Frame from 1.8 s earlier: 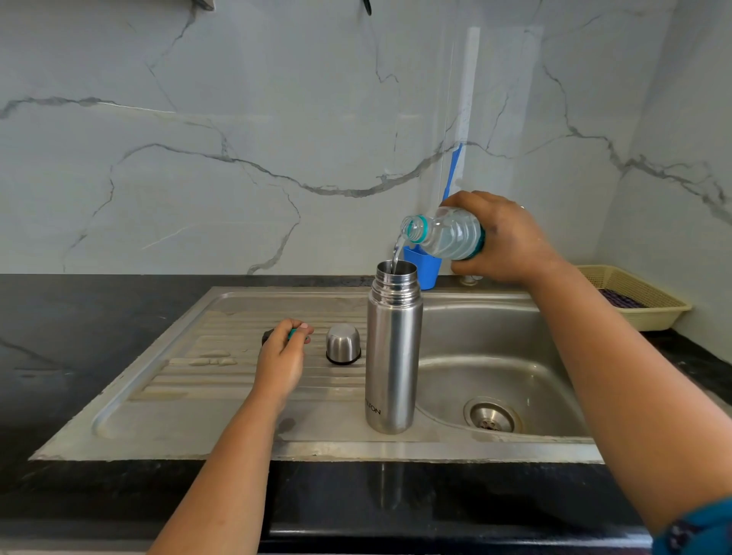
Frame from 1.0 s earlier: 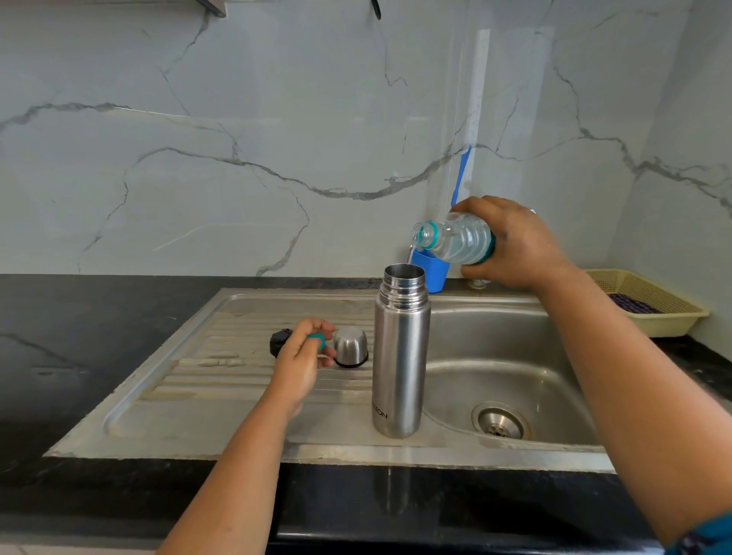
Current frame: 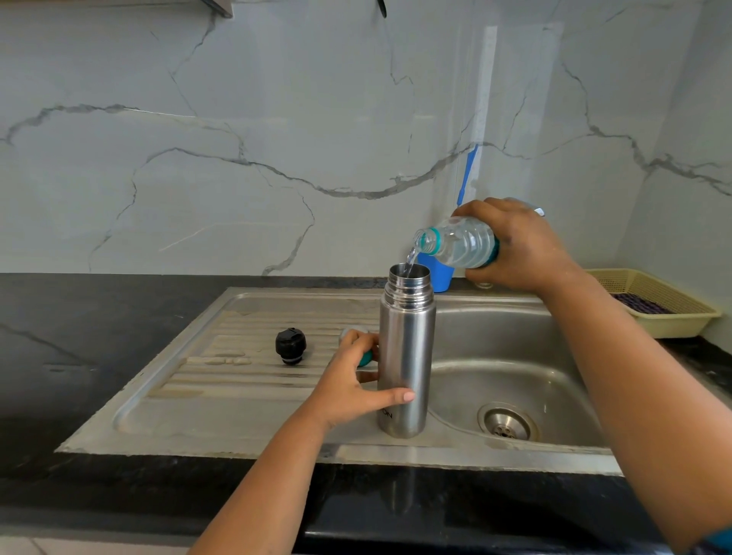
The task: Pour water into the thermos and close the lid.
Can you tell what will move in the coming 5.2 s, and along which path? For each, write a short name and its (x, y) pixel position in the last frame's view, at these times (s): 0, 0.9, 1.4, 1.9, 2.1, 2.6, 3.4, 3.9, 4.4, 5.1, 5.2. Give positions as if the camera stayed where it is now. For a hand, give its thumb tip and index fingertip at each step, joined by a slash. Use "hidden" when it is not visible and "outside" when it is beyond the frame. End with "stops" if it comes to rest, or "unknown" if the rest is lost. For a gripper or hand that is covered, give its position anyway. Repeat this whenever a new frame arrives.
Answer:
small teal bottle cap: (365, 359) (363, 362) (326, 396) (330, 415) stops
left hand: (413, 397)/(396, 345) (391, 395)/(388, 353) (333, 408)/(339, 392) (348, 413)/(348, 375) (387, 377)/(368, 327) (412, 374)/(390, 326) (404, 377)/(387, 330) (396, 372)/(381, 330) (388, 365)/(377, 330) (382, 355)/(378, 330) (382, 353)/(378, 329)

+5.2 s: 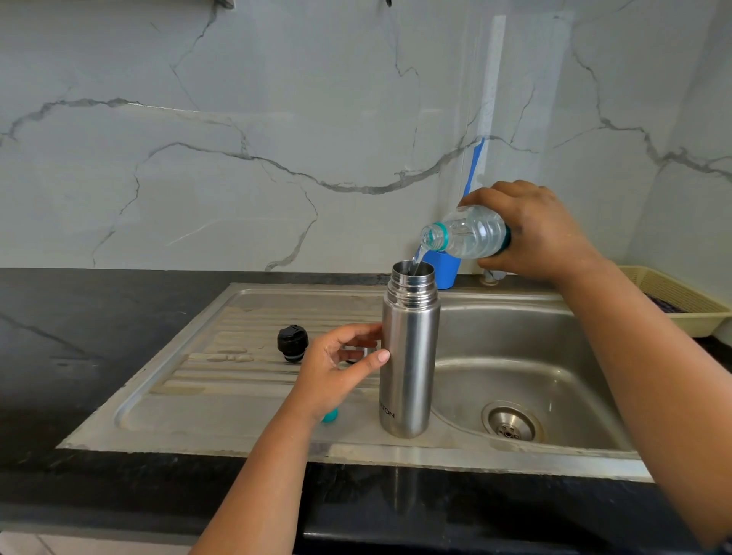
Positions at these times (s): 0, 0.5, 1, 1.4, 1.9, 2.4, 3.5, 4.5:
clear plastic water bottle with teal label: (488, 230) (492, 224) (494, 220) (490, 219) (490, 219) (492, 216) stops
right hand: (478, 259)/(464, 207) (476, 252)/(467, 201) (475, 251)/(468, 197) (473, 248)/(465, 198) (474, 246)/(466, 198) (473, 245)/(469, 194) (475, 241)/(472, 190) (473, 231)/(470, 188)

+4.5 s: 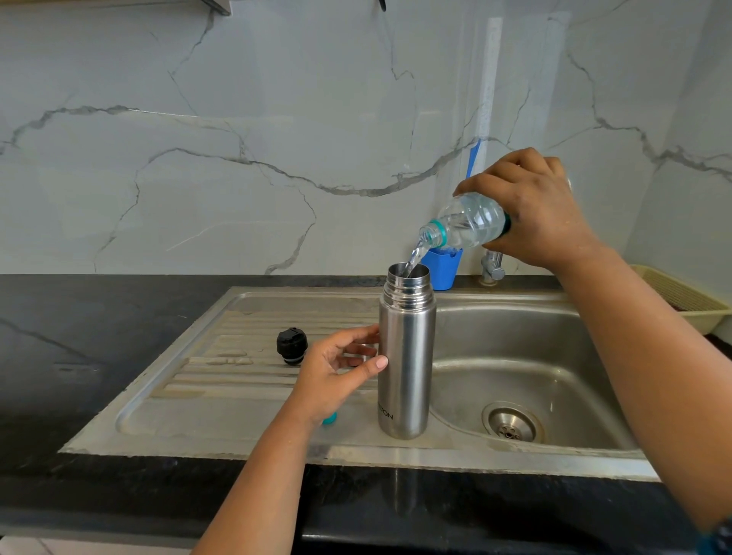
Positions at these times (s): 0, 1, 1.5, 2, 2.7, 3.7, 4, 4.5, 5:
clear plastic water bottle with teal label: (487, 213) (491, 200) (486, 194) (472, 181) (461, 175) (470, 441) (423, 458) (296, 496) (318, 431)
small teal bottle cap: (329, 420) (329, 420) (329, 420) (329, 420) (329, 420) (332, 415) (346, 384) (239, 391) (257, 343)
left hand: (382, 362)/(380, 330) (382, 364)/(378, 331) (381, 363)/(378, 331) (382, 364)/(378, 330) (382, 365)/(378, 331) (338, 412)/(326, 387) (342, 381)/(339, 365) (242, 369)/(245, 356) (267, 336)/(268, 322)
right hand: (469, 232)/(465, 190) (466, 204)/(462, 177) (463, 199)/(453, 173) (463, 183)/(431, 176) (454, 168)/(414, 168) (448, 467)/(437, 378) (411, 472)/(401, 401) (255, 517)/(275, 425) (276, 440)/(292, 372)

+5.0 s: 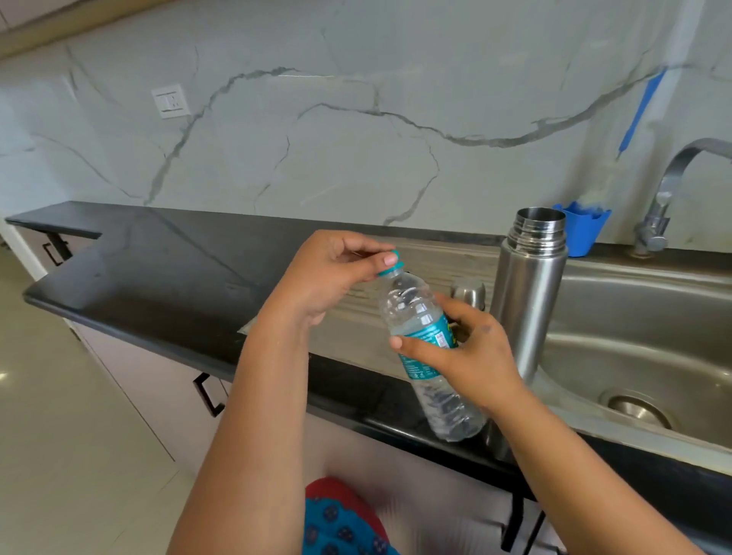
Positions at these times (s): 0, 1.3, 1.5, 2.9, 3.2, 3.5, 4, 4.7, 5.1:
clear plastic water bottle with teal label: (428, 349) (354, 291) (327, 255) (359, 221) stops
small teal bottle cap: (389, 260) (328, 231) (314, 197) (355, 179) stops
black thermos stopper: (404, 285) (404, 285) (404, 285) (404, 285) (404, 285) (404, 285) (398, 283) (549, 307) (574, 171)
left hand: (393, 261)/(395, 250) (346, 264)/(341, 253) (335, 229)/(325, 222) (362, 208)/(349, 203) (363, 217)/(347, 207) (370, 217)/(341, 206) (409, 299)/(401, 275) (567, 339)/(519, 252) (539, 317)/(504, 261)
right hand: (393, 345)/(410, 296) (337, 310)/(374, 277) (365, 337)/(374, 314) (391, 316)/(379, 315) (390, 316)/(378, 315) (396, 316)/(384, 317) (412, 327)/(400, 321) (541, 317)/(532, 266) (589, 194)/(564, 146)

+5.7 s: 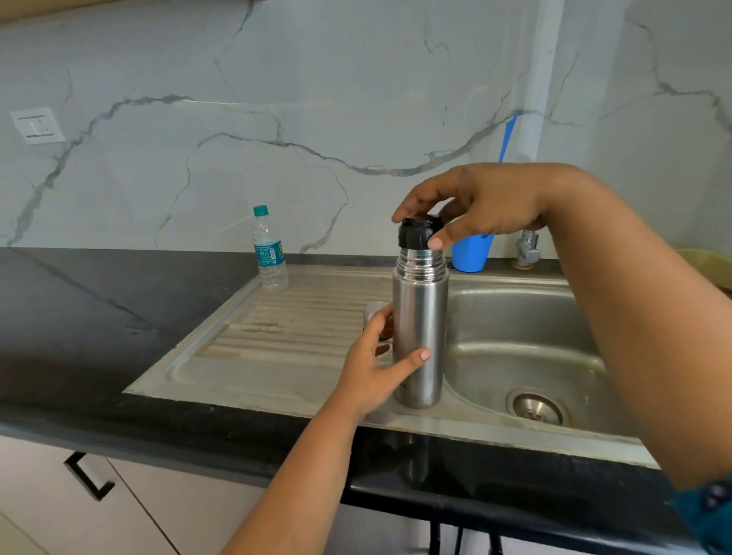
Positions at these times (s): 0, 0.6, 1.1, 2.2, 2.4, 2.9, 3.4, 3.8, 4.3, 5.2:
black thermos stopper: (420, 233) (420, 250) (421, 250) (419, 249) (421, 250) (423, 249) (425, 248) stops
steel thermos cup lid: (376, 315) (376, 315) (376, 315) (376, 315) (376, 315) (376, 315) (376, 315) (376, 315) (376, 315) (352, 257)
left hand: (427, 353)/(402, 302) (428, 354)/(404, 303) (428, 353)/(404, 303) (438, 354)/(409, 302) (439, 359)/(409, 308) (439, 369)/(410, 331) (438, 366)/(410, 328) (439, 368)/(411, 329) (427, 371)/(409, 327) (368, 262)/(355, 247)
right hand: (432, 251)/(395, 223) (398, 213)/(419, 230) (394, 226)/(432, 238) (412, 264)/(406, 238) (417, 257)/(403, 230) (404, 267)/(414, 239) (408, 258)/(408, 240) (420, 254)/(402, 241) (426, 241)/(411, 229) (477, 265)/(459, 275)

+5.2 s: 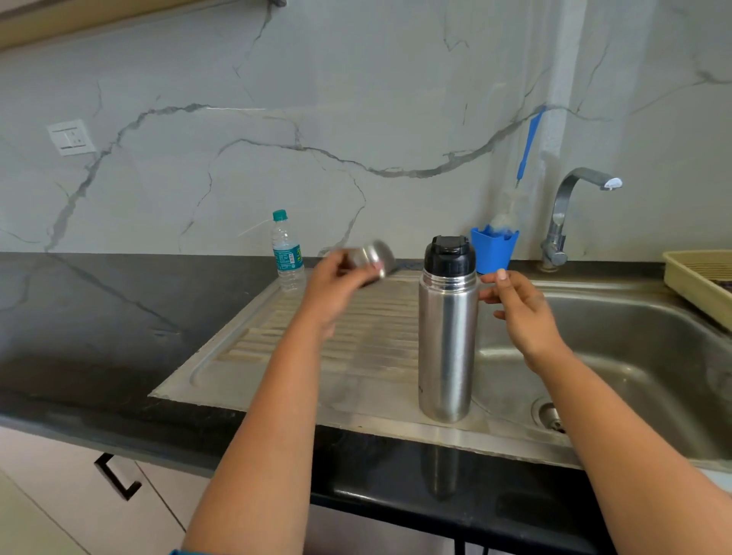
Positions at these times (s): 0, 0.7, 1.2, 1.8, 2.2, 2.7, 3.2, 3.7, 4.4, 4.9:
steel thermos cup lid: (372, 262) (450, 257) (447, 260) (449, 260) (449, 261) (449, 261) (448, 260) (443, 259) (446, 261) (454, 260)
left hand: (388, 267)/(374, 253) (454, 326)/(430, 257) (452, 353)/(437, 309) (452, 352)/(437, 310) (449, 350)/(437, 308) (452, 351)/(439, 310) (456, 351)/(441, 309) (454, 351)/(441, 314) (449, 351)/(440, 312) (467, 368)/(446, 322)
right hand: (502, 270)/(483, 280) (516, 226)/(493, 215) (435, 269)/(450, 234) (445, 255)/(454, 229) (451, 265)/(437, 229) (455, 254)/(437, 220) (445, 236)/(439, 216) (411, 269)/(449, 238) (440, 276)/(457, 233) (435, 276)/(435, 243)

